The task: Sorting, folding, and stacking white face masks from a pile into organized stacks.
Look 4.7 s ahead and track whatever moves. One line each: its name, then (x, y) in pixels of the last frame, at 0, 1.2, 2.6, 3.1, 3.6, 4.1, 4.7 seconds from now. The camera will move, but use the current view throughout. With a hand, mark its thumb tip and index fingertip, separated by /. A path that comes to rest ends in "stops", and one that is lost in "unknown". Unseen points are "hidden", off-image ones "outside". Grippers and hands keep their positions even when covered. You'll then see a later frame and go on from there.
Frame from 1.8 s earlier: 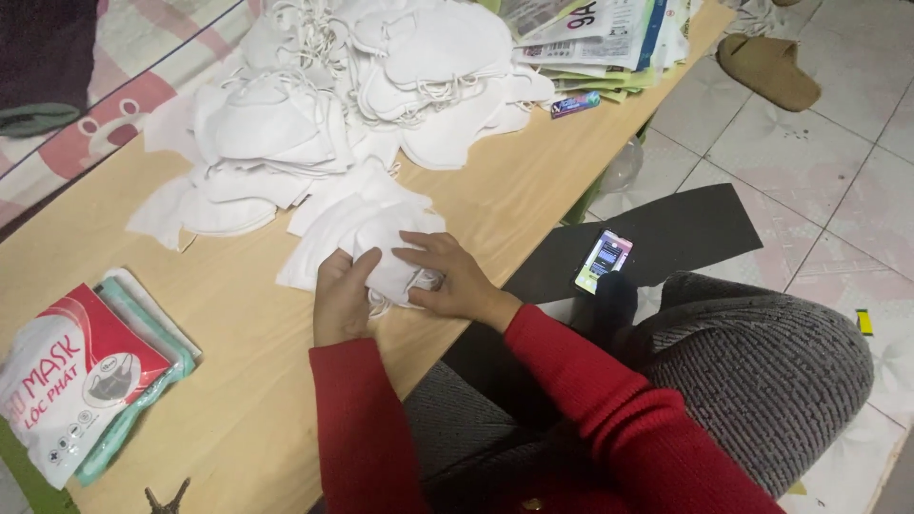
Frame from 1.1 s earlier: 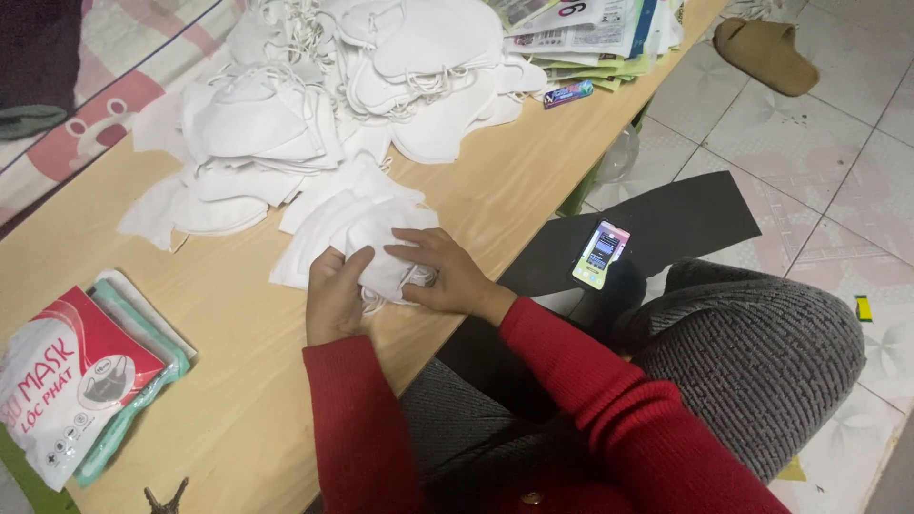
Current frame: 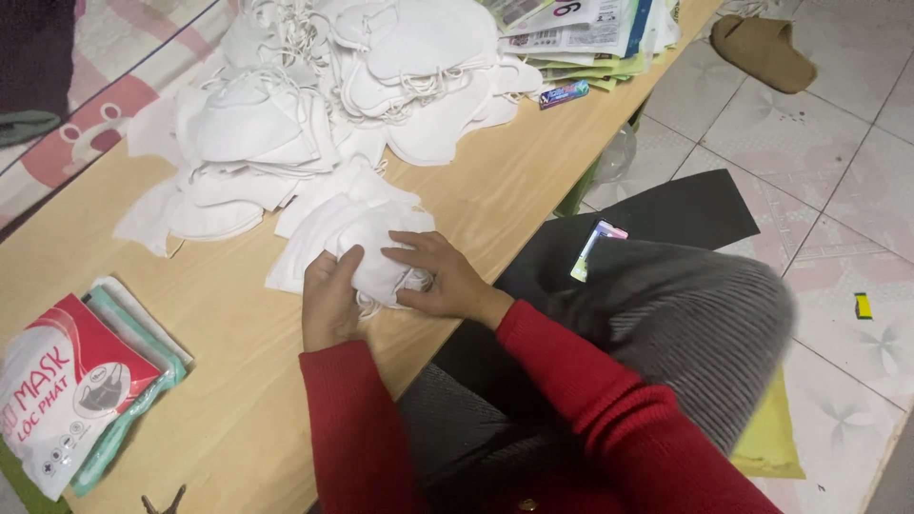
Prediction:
stack of white face masks: (363, 244) (373, 249) (374, 246) (373, 242) (349, 243) (323, 244) (307, 242)
left hand: (354, 253)/(354, 243) (350, 252)/(355, 251) (349, 247)/(298, 221) (346, 242)/(313, 215) (301, 253)/(289, 240) (285, 259)/(285, 242) (274, 263)/(215, 254)
right hand: (396, 297)/(383, 252) (607, 288)/(611, 257) (576, 329)/(558, 304) (544, 321)/(526, 306) (386, 233)/(382, 203) (390, 204)/(386, 196) (376, 183)/(375, 178)

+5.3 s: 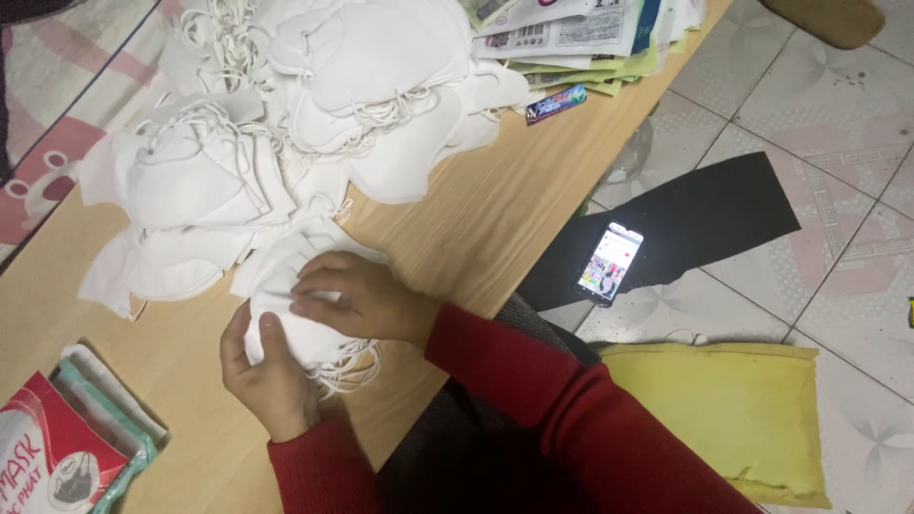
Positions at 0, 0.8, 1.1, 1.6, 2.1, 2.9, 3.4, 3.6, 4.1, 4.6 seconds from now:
stack of white face masks: (303, 314) (269, 305) (269, 304) (273, 309) (298, 314) (230, 320) (238, 312) (256, 305) (286, 302) (292, 303)
white face mask: hidden (324, 258) (330, 246) (332, 222) (298, 305) hidden hidden hidden hidden hidden
white face mask: hidden hidden hidden hidden hidden hidden (311, 266) (330, 249) (348, 244) (349, 187)
left hand: (269, 320)/(253, 308) (222, 343)/(209, 320) (224, 341)/(207, 320) (225, 341)/(211, 324) (257, 322)/(267, 305) (230, 355)/(237, 333) (213, 349)/(203, 324) (210, 351)/(201, 330) (236, 333)/(223, 320) (244, 334)/(237, 315)
right hand: (301, 312)/(297, 296) (346, 263)/(344, 271) (338, 248)/(343, 212) (368, 220)/(373, 180) (331, 286)/(313, 265) (315, 295)/(308, 266) (339, 280)/(335, 253) (362, 251)/(354, 222) (352, 262)/(363, 212) (388, 206)/(388, 194)

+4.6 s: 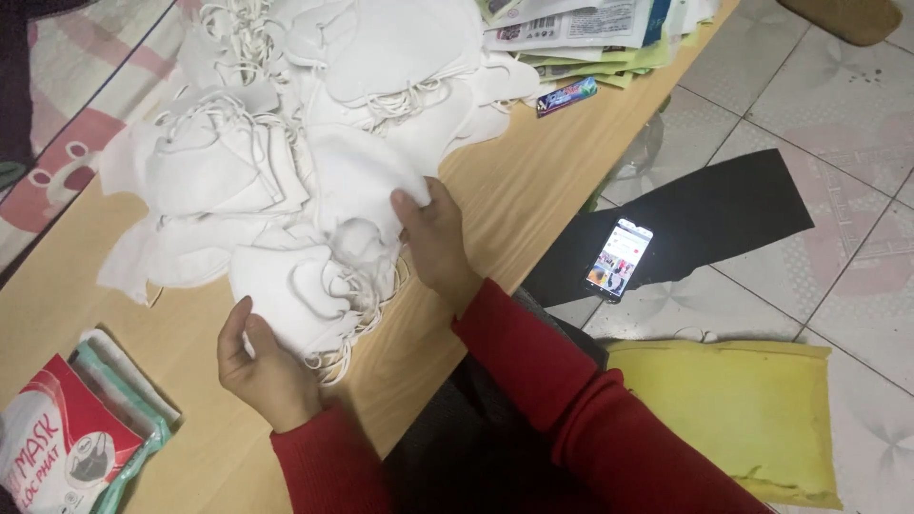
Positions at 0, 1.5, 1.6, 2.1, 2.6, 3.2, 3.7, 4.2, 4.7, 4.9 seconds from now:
white face mask: (360, 178) (281, 295) (283, 297) hidden hidden hidden hidden hidden hidden hidden
white face mask: hidden (342, 209) (333, 217) (293, 298) (293, 295) hidden hidden hidden hidden hidden
white face mask: hidden hidden hidden (374, 236) (343, 233) (369, 204) (389, 186) (302, 282) (294, 292) hidden
left hand: (257, 322)/(249, 303) (270, 317)/(260, 301) (266, 318)/(260, 304) (270, 312)/(277, 304) (255, 318)/(256, 303) (263, 318)/(252, 300) (259, 314)/(250, 296) (266, 302)/(265, 293) (264, 301)/(268, 295) (278, 299)/(270, 296)
right hand: (398, 197)/(398, 185) (373, 221)/(374, 213) (370, 235)/(372, 224) (325, 311)/(324, 307) (358, 247)/(366, 245) (399, 191)/(397, 184) (427, 173)/(437, 169) (360, 224)/(357, 211) (387, 197)/(390, 187) (401, 187)/(412, 186)

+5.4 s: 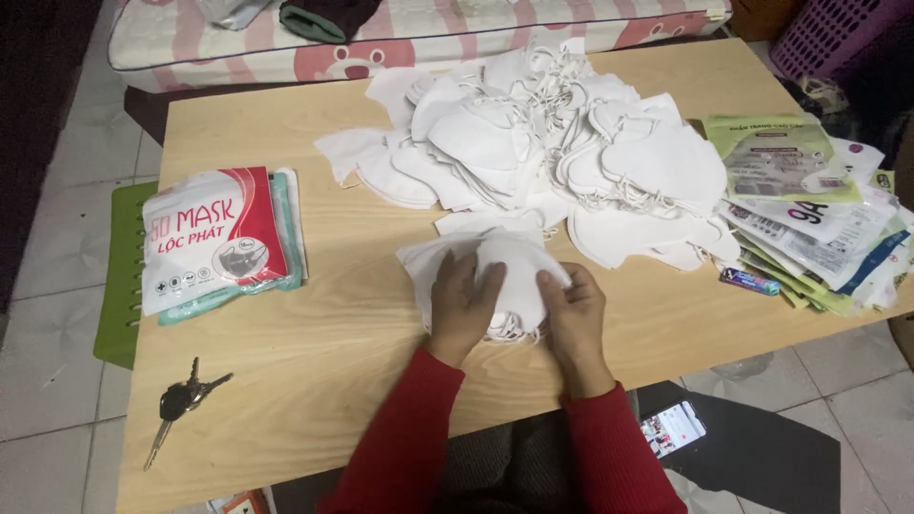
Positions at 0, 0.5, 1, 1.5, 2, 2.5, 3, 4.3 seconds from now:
stack of white face masks: (486, 274) (509, 272) (600, 253) stops
white face mask: (517, 278) (399, 239) (509, 272) (519, 280) (520, 278) (521, 278) (516, 284) (513, 289)
white face mask: hidden hidden hidden (617, 256) (618, 253) (617, 254) (531, 283) (517, 284)
left hand: (507, 267)/(492, 266) (363, 240)/(382, 236) (483, 261)/(459, 235) (495, 272)/(508, 255) (499, 268)/(507, 254) (502, 266)/(506, 253) (500, 265)/(491, 258) (485, 278)/(473, 236)
right hand: (546, 274)/(550, 269) (440, 319)/(450, 288) (580, 271)/(623, 236) (604, 273)/(608, 270) (579, 280)/(599, 268) (599, 281)/(601, 277) (563, 291)/(568, 281) (653, 469)/(654, 448)

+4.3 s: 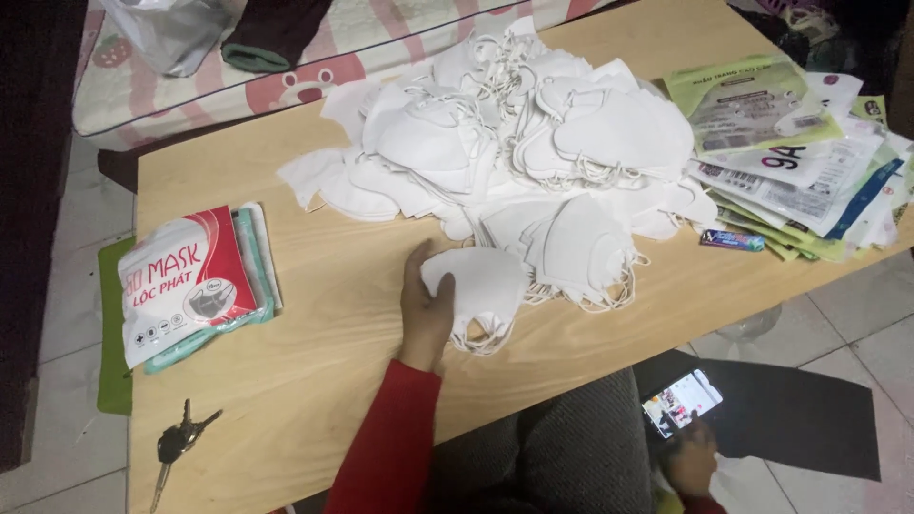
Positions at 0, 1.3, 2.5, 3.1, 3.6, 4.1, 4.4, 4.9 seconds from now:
white face mask: (477, 288) (485, 286) (484, 293) (477, 301) (475, 302) (487, 303) (486, 333) (484, 315)
white face mask: (586, 243) (604, 243) (595, 257) (534, 288) (484, 293) (497, 294) hidden hidden
white face mask: hidden hidden hidden (609, 325) (575, 307) (559, 337) (497, 337) (491, 311)
left hand: (446, 283)/(429, 243) (462, 282)/(463, 265) (464, 287)/(434, 249) (467, 310)/(480, 272) (435, 270)/(441, 286) (469, 291)/(471, 278) (484, 308)/(483, 292) (464, 294)/(462, 277)
right hand: (669, 442)/(668, 421) (577, 276)/(572, 268) (571, 278)/(570, 272) (514, 310)/(519, 304) (574, 326)/(610, 289) (590, 331)/(585, 318) (516, 313)/(516, 298) (558, 277)/(559, 261)

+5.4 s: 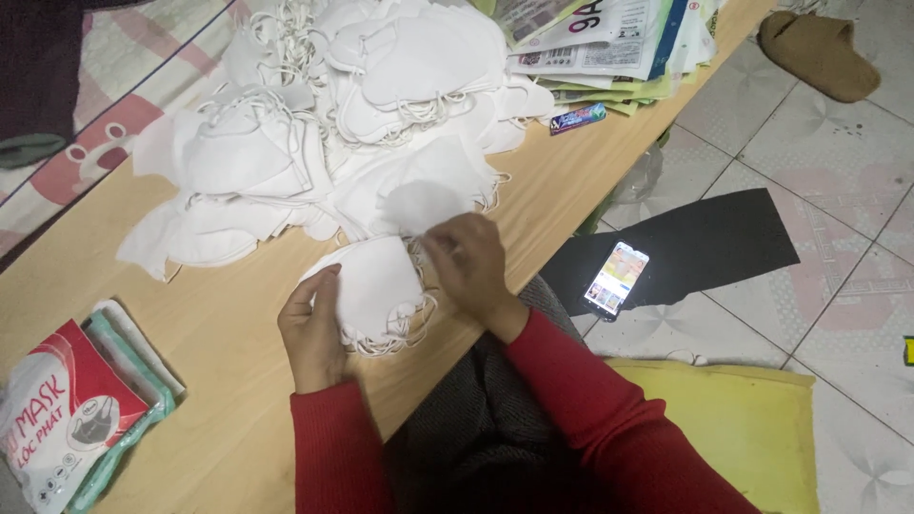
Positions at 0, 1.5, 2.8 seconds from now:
white face mask: (423, 208) (365, 253) hidden
left hand: (328, 279)/(329, 269) (295, 276)/(317, 264) (336, 273)/(340, 259)
right hand: (423, 236)/(427, 236) (359, 301)/(348, 289) (386, 294)/(380, 280)

